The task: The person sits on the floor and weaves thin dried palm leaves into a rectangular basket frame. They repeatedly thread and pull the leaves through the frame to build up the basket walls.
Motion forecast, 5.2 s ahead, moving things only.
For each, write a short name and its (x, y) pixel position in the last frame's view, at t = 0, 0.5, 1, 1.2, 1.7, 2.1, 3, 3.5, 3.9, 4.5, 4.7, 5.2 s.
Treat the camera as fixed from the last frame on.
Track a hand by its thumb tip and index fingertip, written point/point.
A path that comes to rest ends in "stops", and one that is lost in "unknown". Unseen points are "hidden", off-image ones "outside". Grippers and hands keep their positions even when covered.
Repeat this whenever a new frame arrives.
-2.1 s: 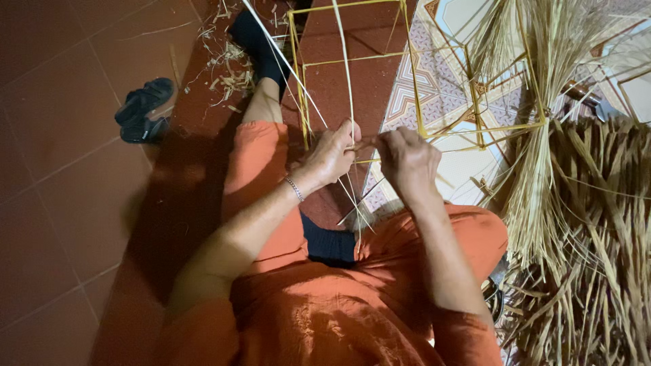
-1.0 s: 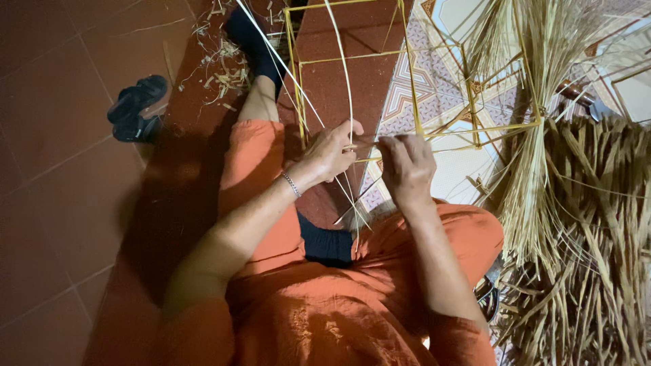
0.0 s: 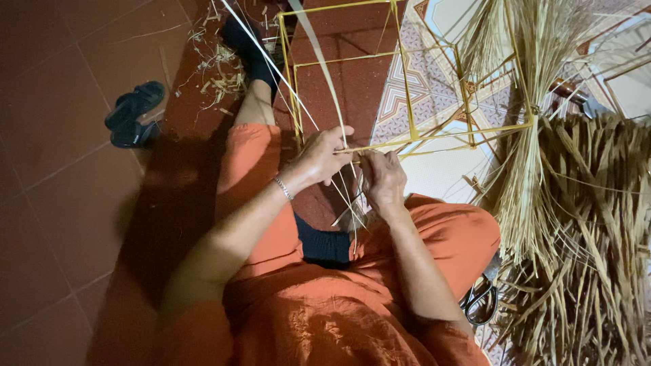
long pale palm strip: (332, 89) (333, 91) (341, 95) (341, 92) (342, 92) (344, 92) (332, 97) stops
long pale palm strip: hidden hidden hidden hidden (518, 152) (477, 184) (513, 184) (209, 36) (324, 25) (342, 64) (347, 61) (343, 65)
left hand: (350, 156)/(351, 134) (349, 149)/(363, 139) (349, 147)/(363, 141) (349, 147)/(362, 142) (349, 146)/(362, 141) (356, 145)/(361, 141) (355, 249)/(347, 251) (282, 134)/(282, 127) (341, 60)/(343, 58) (361, 125)/(356, 125) (358, 111)/(353, 110) (356, 123)/(353, 126)
right hand: (363, 159)/(364, 154) (369, 165)/(370, 159) (480, 181)/(494, 184) (485, 189)/(488, 183) (499, 186)/(495, 183) (413, 264)/(412, 253) (387, 192)/(387, 188) (361, 147)/(360, 145) (369, 161)/(369, 158) (368, 162)/(366, 161) (368, 162)/(366, 161) (372, 163)/(371, 165)

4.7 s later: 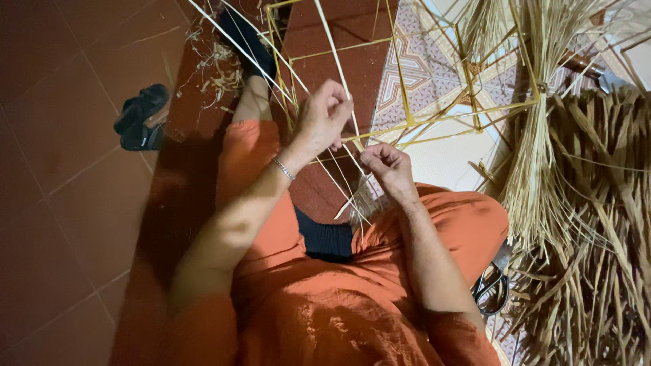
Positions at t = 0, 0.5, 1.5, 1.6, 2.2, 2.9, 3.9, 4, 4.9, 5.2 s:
long pale palm strip: (336, 56) (332, 60) (329, 85) (331, 84) (338, 75) (330, 71) (334, 61) (339, 60) (367, 58) (347, 60)
left hand: (349, 106)/(345, 105) (348, 118)/(345, 121) (353, 129)/(348, 116) (354, 128)/(348, 116) (356, 134)/(363, 130) (355, 135)/(357, 133) (356, 143)/(361, 123) (353, 138)/(362, 121) (362, 141)/(364, 142) (359, 143)/(363, 129)
right hand: (366, 157)/(364, 156) (370, 157)/(368, 159) (379, 122)/(369, 126) (384, 122)/(371, 128) (356, 156)/(361, 154) (354, 156)/(367, 151) (373, 149)/(372, 136) (373, 146)/(374, 136) (378, 138)/(388, 135) (381, 141)/(386, 138)

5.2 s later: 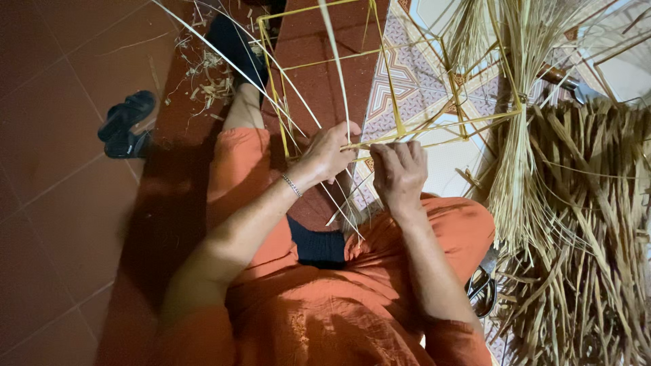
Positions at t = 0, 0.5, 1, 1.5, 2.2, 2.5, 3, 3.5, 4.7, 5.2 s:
long pale palm strip: (340, 71) (364, 69) (339, 74) (325, 66) (315, 55) (316, 57) (313, 58) (317, 58) (318, 60) (313, 64)
thin pale palm strip: hidden hidden hidden hidden hidden hidden hidden (515, 167) (430, 202) (348, 154)
left hand: (351, 151)/(355, 138) (359, 148)/(362, 146) (356, 155)/(353, 141) (351, 147)/(363, 139) (353, 147)/(361, 141) (352, 147)/(364, 142) (351, 147)/(363, 142) (350, 148)/(363, 142) (360, 148)/(363, 143) (366, 164)/(368, 159)
right hand: (373, 150)/(377, 147) (379, 129)/(382, 115) (366, 161)/(374, 158) (369, 171)/(376, 164) (502, 198)/(508, 201) (517, 196)/(515, 195) (514, 211)/(511, 209) (501, 198)/(501, 203) (367, 266)/(367, 265) (272, 262)/(272, 260)

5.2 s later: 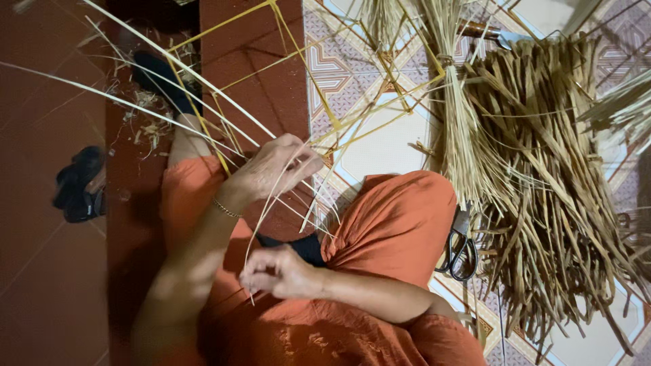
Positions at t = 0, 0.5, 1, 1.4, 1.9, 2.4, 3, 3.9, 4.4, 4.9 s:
long pale palm strip: (201, 79) (184, 98) (184, 98) (184, 98) (184, 98) (184, 98) (184, 98) (184, 98) (184, 98) (273, 82)
thin pale palm strip: (295, 155) (300, 117) (301, 117) (291, 108) (271, 109) (271, 105) (286, 102) (206, 90) (98, 111) (272, 76)
left hand: (314, 160)/(317, 154) (295, 132)/(310, 147) (306, 144)/(308, 149) (299, 135)/(305, 143) (275, 108)/(285, 112) (275, 107)/(285, 105) (295, 128)/(304, 120) (256, 155)/(264, 162) (177, 140)/(190, 130) (284, 115)/(290, 107)
right hand: (247, 279)/(247, 278) (288, 234)/(281, 225) (305, 227)/(297, 218) (336, 163)/(335, 155) (320, 156)/(318, 157) (316, 181)/(315, 180) (315, 176)/(315, 177) (318, 173)/(314, 173) (308, 149)/(302, 138) (317, 160)/(323, 156)

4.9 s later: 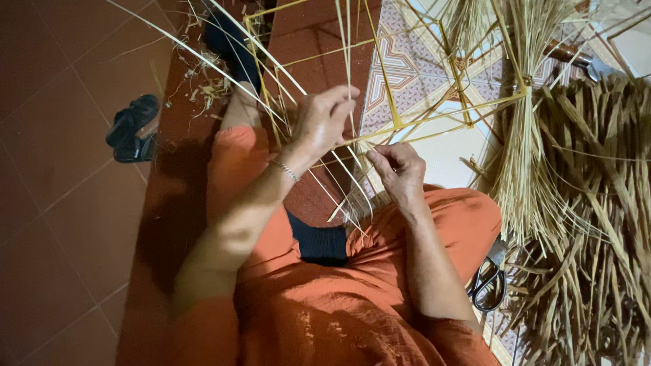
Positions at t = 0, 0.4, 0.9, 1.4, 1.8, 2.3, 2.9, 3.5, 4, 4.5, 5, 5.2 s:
long pale palm strip: (350, 66) (351, 67) (331, 73) (337, 62) (343, 61) (314, 64) (336, 64) (343, 63) (338, 63) (325, 60) (327, 62) (333, 60)
thin pale palm strip: (347, 61) (354, 67) (339, 75) (341, 62) (347, 60) (320, 63) (338, 63) (345, 62) (339, 63) (327, 60) (329, 61) (338, 60)
left hand: (350, 102)/(358, 96) (365, 128)/(362, 131) (353, 113)/(350, 120) (360, 122)/(356, 117) (355, 121)/(358, 119) (367, 130)/(363, 129) (355, 137)/(358, 138) (359, 133)/(361, 136) (362, 132)/(361, 131) (361, 132)/(366, 123) (356, 141)/(367, 123) (361, 143)/(362, 130)
right hand: (370, 154)/(376, 151) (377, 146)/(374, 148) (375, 145)/(372, 147) (373, 148)/(373, 151) (379, 137)/(381, 140) (368, 116)/(384, 110) (359, 151)/(362, 149) (355, 156)/(361, 152) (355, 156)/(350, 154) (369, 153)/(371, 147) (371, 140)/(375, 135) (376, 128)/(380, 128)

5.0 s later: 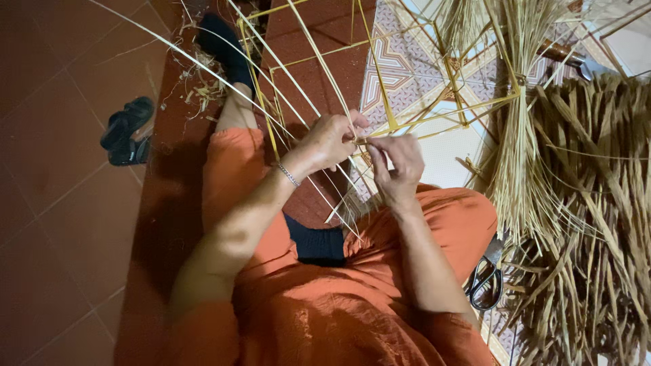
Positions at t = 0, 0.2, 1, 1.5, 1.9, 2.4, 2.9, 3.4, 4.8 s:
long pale palm strip: (324, 65) (331, 64) (365, 64) (339, 66) (320, 86) (320, 86) (316, 88) (311, 73) (312, 71)
thin pale palm strip: (327, 65) (335, 64) (368, 64) (340, 66) (322, 86) (322, 86) (318, 88) (310, 73) (311, 72)
roll of tape: hidden hidden hidden hidden hidden hidden hidden (500, 346) (471, 362)
left hand: (354, 143)/(365, 125) (360, 145)/(360, 132) (365, 148)/(369, 145) (363, 150)/(366, 144) (323, 122)/(314, 102) (288, 129)/(293, 127) (358, 128)/(364, 129) (353, 133)/(355, 134) (365, 133)/(362, 140)
right hand: (369, 142)/(373, 137) (374, 130)/(379, 130) (380, 152)/(389, 142) (380, 144)/(385, 143) (375, 136)/(379, 135) (377, 125)/(379, 126) (371, 126)/(376, 126) (443, 147)/(445, 140) (485, 359)/(483, 357)

